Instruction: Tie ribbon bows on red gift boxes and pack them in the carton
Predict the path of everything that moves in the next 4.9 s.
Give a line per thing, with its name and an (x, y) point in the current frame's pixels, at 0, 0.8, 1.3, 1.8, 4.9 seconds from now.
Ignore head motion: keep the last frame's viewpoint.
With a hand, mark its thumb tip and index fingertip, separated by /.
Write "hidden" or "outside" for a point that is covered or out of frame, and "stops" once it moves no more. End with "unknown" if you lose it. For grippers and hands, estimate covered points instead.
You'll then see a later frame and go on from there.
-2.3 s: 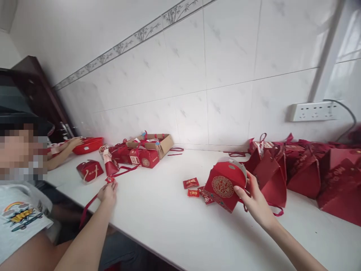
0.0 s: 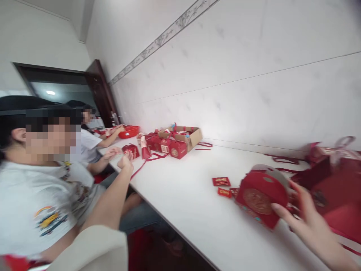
left hand: (126, 147)/(127, 148) outside outside outside outside

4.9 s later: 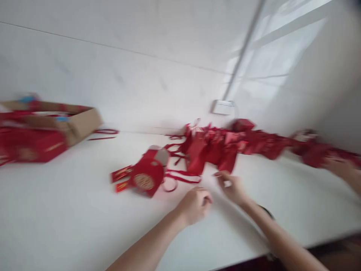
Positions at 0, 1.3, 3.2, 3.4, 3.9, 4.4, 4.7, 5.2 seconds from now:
red milk candy with cartoon face: hidden (206, 177) (264, 169) (262, 171) (254, 181) (204, 183) (194, 180) (185, 180)
left hand: (207, 202)/(213, 207) (207, 199)/(210, 206) (207, 197)/(209, 205) (207, 198)/(210, 206) (206, 205)/(213, 212) (199, 187)/(200, 181) (193, 176)/(191, 178) (185, 178)/(181, 180)

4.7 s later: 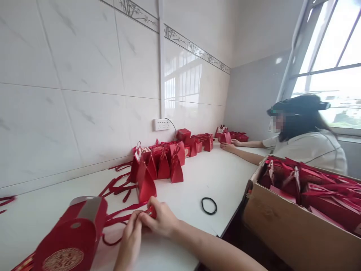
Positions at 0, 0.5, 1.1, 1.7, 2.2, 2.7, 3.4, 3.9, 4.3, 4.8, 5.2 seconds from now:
red gift box with gold emblem and cord handles: (73, 237) (73, 237) (73, 237) (79, 236) outside outside stops
red milk candy with cartoon face: (151, 212) (141, 219) (142, 222) (145, 229) stops
orange-red candy with gold lettering: outside outside outside outside outside outside outside outside outside outside (106, 255)
red and gold patterned snack packets: outside outside outside outside outside outside outside (70, 246) (76, 248) (134, 208) (170, 218)
left hand: (144, 211)/(145, 212) (135, 219)/(133, 223) (137, 216)/(139, 224) (101, 244)/(50, 226) outside/(91, 267) outside outside outside outside (62, 267)/(72, 261) (116, 247)/(115, 246)
right hand: (140, 216)/(148, 211) (146, 214)/(151, 216) (137, 210)/(138, 212) (140, 211)/(140, 215) outside/(159, 231) (164, 219)/(162, 212) (154, 211)/(154, 211) (89, 248)/(72, 241) (94, 250)/(78, 245) (152, 188)/(145, 189) (181, 204)/(175, 205)

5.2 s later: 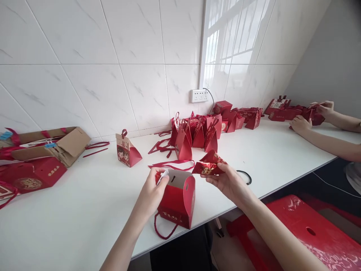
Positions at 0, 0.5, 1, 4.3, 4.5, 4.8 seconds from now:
red gift box with gold emblem and cord handles: (177, 197) (213, 199) (214, 205) (258, 250) (254, 215) (219, 208)
orange-red candy with gold lettering: (162, 177) (192, 181) hidden (196, 165) (194, 170) (194, 170)
red and gold patterned snack packets: (209, 165) (219, 163) (229, 167) (205, 177) stops
left hand: (168, 175)/(166, 176) (193, 182)/(194, 171) (207, 201)/(196, 170) (202, 168)/(199, 158) unknown
right hand: (216, 162)/(209, 162) (224, 158)/(213, 165) (230, 166)/(221, 170) outside/(248, 203) (264, 238)/(262, 181) (247, 206)/(229, 187)

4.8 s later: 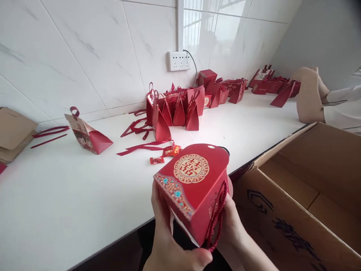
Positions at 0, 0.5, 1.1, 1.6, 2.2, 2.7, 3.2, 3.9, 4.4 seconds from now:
red gift box with gold emblem and cord handles: (193, 190) (192, 220) (180, 270) (173, 264) outside outside outside (158, 249) (159, 227)
left hand: (207, 239)/(161, 175) (186, 236)/(166, 187) outside/(178, 238) outside/(140, 238) outside outside/(171, 270) (130, 261)/(137, 232) (142, 267)/(123, 210) (142, 217)/(147, 208)
right hand: (219, 187)/(205, 167) (211, 247)/(215, 194) outside/(193, 207) (226, 238)/(230, 265) (225, 223)/(208, 215) (205, 222)/(192, 220) (205, 214)/(199, 228) (192, 229)/(191, 210) (186, 219)/(168, 206)

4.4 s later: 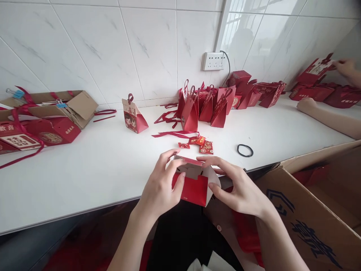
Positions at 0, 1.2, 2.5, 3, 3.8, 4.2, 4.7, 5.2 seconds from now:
red gift box with gold emblem and cord handles: (193, 181) (188, 180) (188, 183) (193, 208) (193, 209) (195, 213) (187, 211) (133, 213)
left hand: (180, 173)/(186, 165) (177, 173)/(187, 179) (190, 197)/(171, 167) (180, 229)/(179, 188) (176, 230)/(183, 188) (176, 233)/(183, 188) (175, 228)/(173, 182) (113, 252)/(101, 193)
right hand: (213, 182)/(201, 168) (200, 169)/(190, 156) (199, 177)/(201, 164) (211, 209)/(200, 188) (202, 200)/(210, 196) (199, 201)/(205, 200) (185, 192)/(187, 178) (180, 148)/(175, 145)

